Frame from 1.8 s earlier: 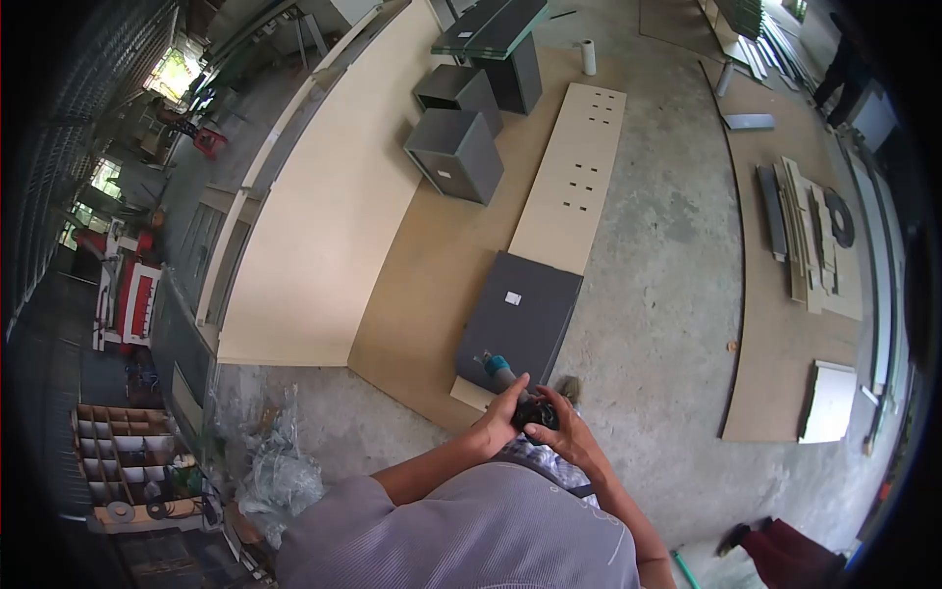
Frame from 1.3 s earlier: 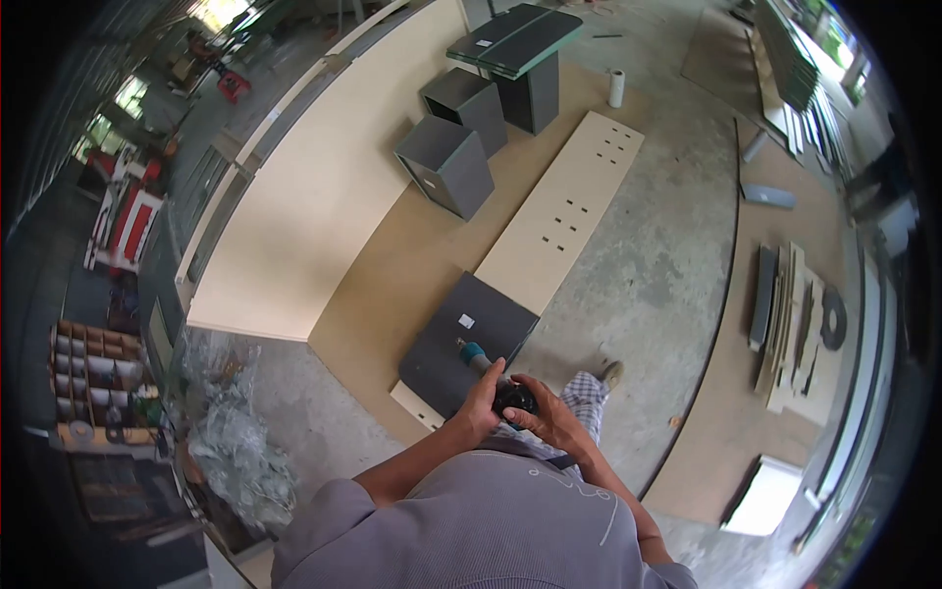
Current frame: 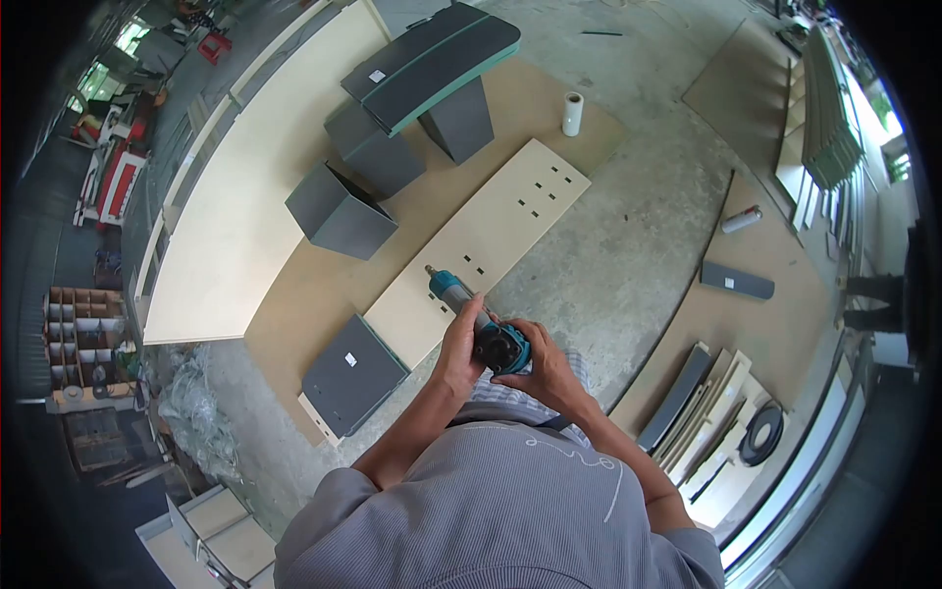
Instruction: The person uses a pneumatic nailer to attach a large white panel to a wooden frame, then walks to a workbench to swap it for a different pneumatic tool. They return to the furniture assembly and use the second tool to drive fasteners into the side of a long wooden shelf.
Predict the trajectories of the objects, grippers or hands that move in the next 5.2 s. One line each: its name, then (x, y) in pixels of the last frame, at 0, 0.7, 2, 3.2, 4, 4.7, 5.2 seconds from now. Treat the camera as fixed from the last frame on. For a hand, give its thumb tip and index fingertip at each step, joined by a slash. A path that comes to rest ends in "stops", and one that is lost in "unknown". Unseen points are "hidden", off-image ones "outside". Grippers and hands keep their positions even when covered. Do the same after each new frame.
teal pneumatic nailer: (478, 321) (658, 129) outside outside outside outside outside
left hand: (477, 296)/(481, 302) (647, 116)/(651, 129) outside outside outside outside outside
right hand: (497, 381)/(512, 322) (699, 164)/(677, 128) outside outside outside outside outside

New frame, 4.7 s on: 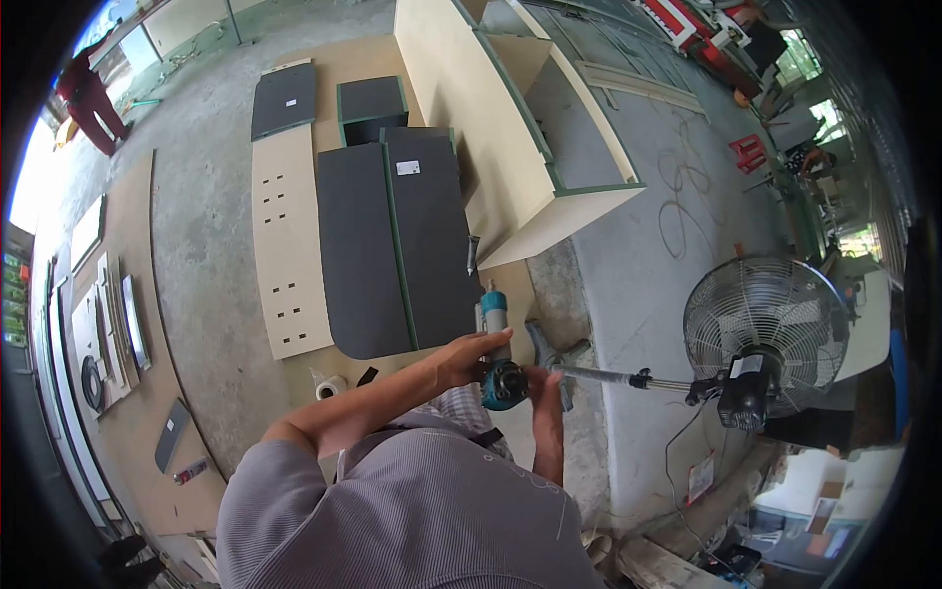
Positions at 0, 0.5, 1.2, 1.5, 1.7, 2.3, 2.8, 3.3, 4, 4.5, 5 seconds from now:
teal pneumatic nailer: (499, 350) (555, 311) (579, 251) (586, 248) (609, 240) (634, 228) (582, 235) (551, 210) (637, 236) (590, 282) (563, 311)
left hand: (507, 331)/(506, 344) (572, 295)/(561, 304) (578, 267)/(557, 273) (581, 255)/(571, 266) (606, 254)/(589, 266) (670, 262)/(659, 272) (587, 267)/(595, 285) (564, 278)/(576, 283) (607, 288)/(612, 296) (582, 271)/(570, 276) (560, 299)/(545, 296)
right hand: (557, 376)/(524, 363) (580, 306)/(550, 304) (585, 236)/(573, 234) (593, 232)/(580, 234) (615, 228)/(602, 229) (643, 213)/(632, 215) (590, 215)/(573, 227) (562, 186)/(545, 194) (653, 221)/(635, 220) (603, 257)/(581, 265) (574, 281)/(550, 292)

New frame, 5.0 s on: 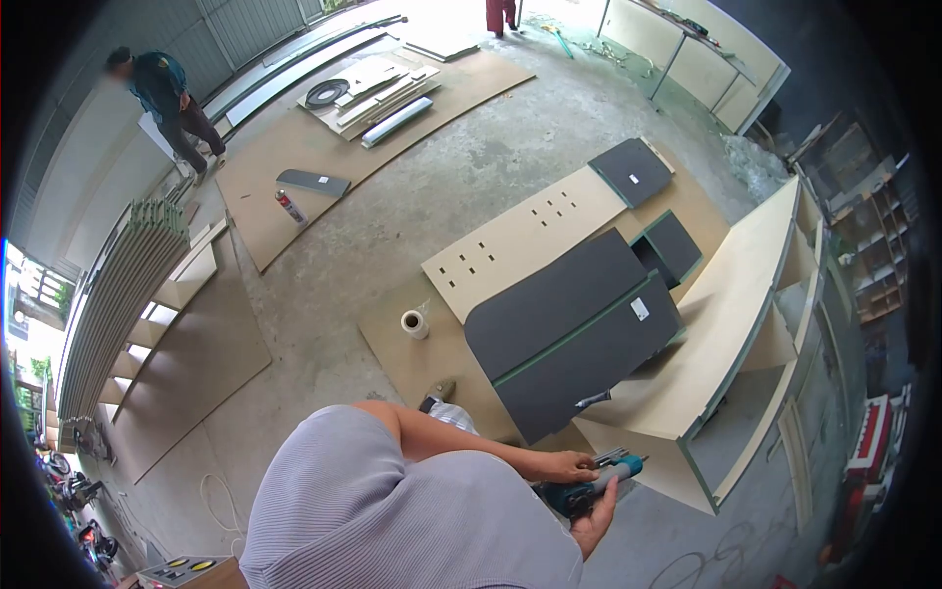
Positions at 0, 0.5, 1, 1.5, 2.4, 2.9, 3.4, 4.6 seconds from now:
teal pneumatic nailer: (589, 486) (532, 466) (504, 460) (394, 550) (282, 576) outside (264, 578) (140, 316)
left hand: (600, 476)/(594, 467) (543, 463)/(542, 462) (520, 463)/(510, 465) (410, 548)/(410, 540) outside/(296, 580) outside outside/(268, 577) (128, 326)/(141, 321)
right hand: (620, 480)/(600, 469) (557, 469)/(539, 451) (526, 468)/(515, 451) (398, 580)/(412, 558) (262, 578)/(277, 585) outside (255, 582)/(265, 578) (150, 311)/(148, 293)

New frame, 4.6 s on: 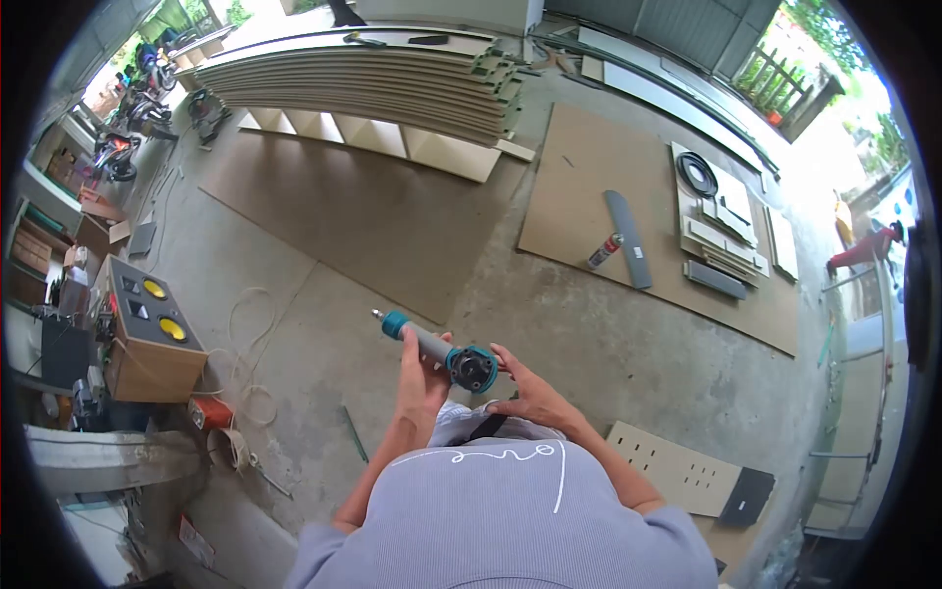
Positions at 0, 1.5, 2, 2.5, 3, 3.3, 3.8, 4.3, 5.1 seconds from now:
teal pneumatic nailer: (445, 353) (597, 91) (622, 38) (613, 4) outside outside outside outside outside
left hand: (404, 330)/(429, 332) (593, 83)/(604, 98) (614, 36)/(625, 44) (609, 5)/(616, 11) outside outside outside outside outside
right hand: (488, 413)/(495, 346) (603, 98)/(618, 95) (632, 39)/(629, 36) outside/(619, 4) outside outside outside outside outside

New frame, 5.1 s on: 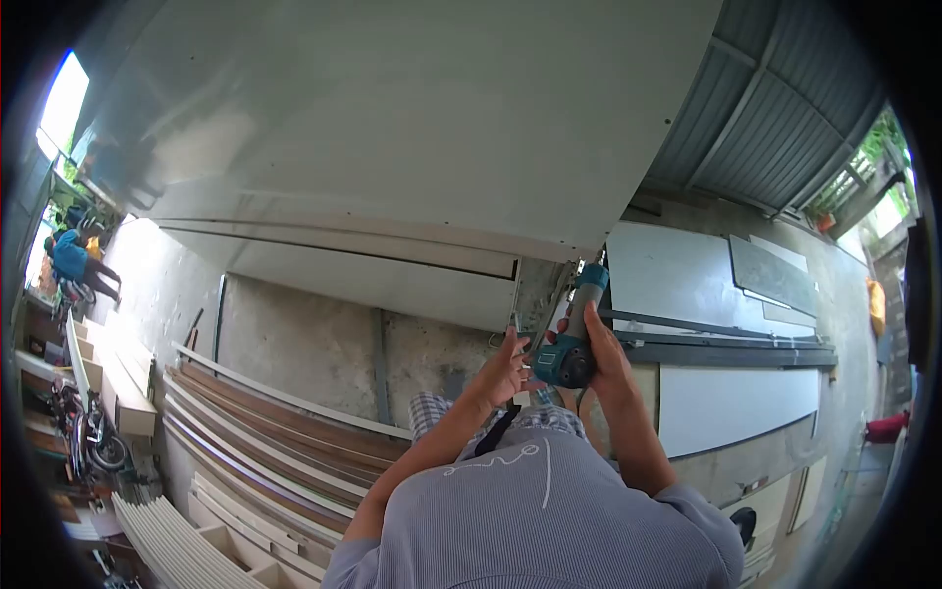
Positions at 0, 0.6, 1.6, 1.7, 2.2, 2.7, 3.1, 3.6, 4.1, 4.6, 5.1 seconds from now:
teal pneumatic nailer: (571, 331) (584, 283) hidden hidden (149, 4) (110, 136) (145, 166) (242, 266) (286, 306) (284, 290) (230, 257)
left hand: (509, 330)/(529, 341) (535, 314)/(562, 335) outside/(759, 125) outside/(726, 54) (111, 104)/(194, 78) (101, 186)/(138, 166) (143, 210)/(176, 194) (248, 275)/(277, 276) (284, 315)/(301, 337) (289, 307)/(295, 320) (232, 273)/(247, 276)
right hand: (596, 305)/(570, 316) (613, 264)/(580, 266) unknown

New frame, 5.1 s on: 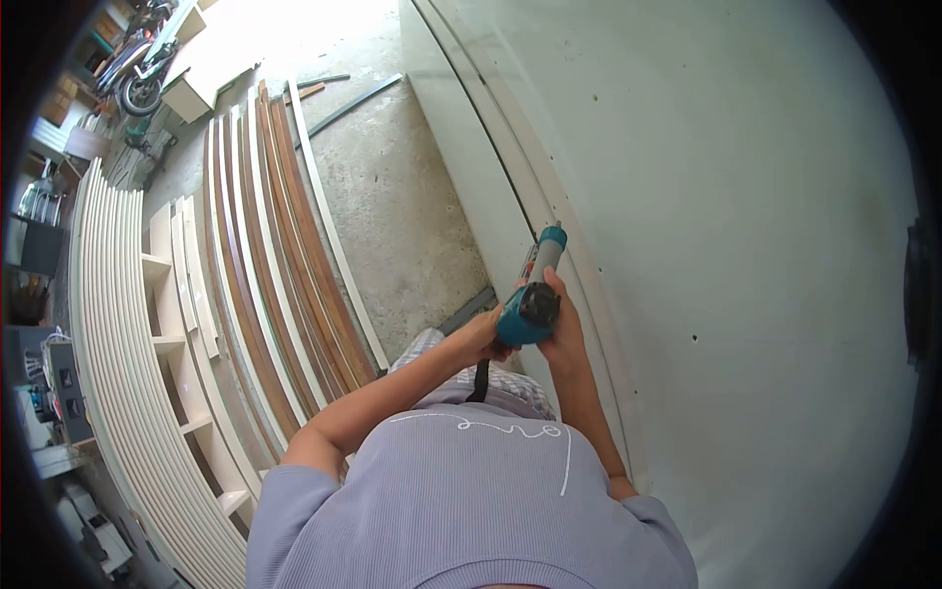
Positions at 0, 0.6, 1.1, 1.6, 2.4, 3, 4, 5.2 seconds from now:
teal pneumatic nailer: (536, 292) (552, 237) (587, 148) (645, 22) (650, 56) hidden hidden hidden
left hand: (509, 297)/(521, 326) (508, 242)/(524, 259) (513, 157)/(522, 192) (559, 34)/(550, 84) (582, 82)/(558, 119) unknown
right hand: (552, 272)/(532, 268) (577, 218)/(542, 198) (648, 137)/(576, 92) (735, 31)/outside (729, 59)/outside unknown

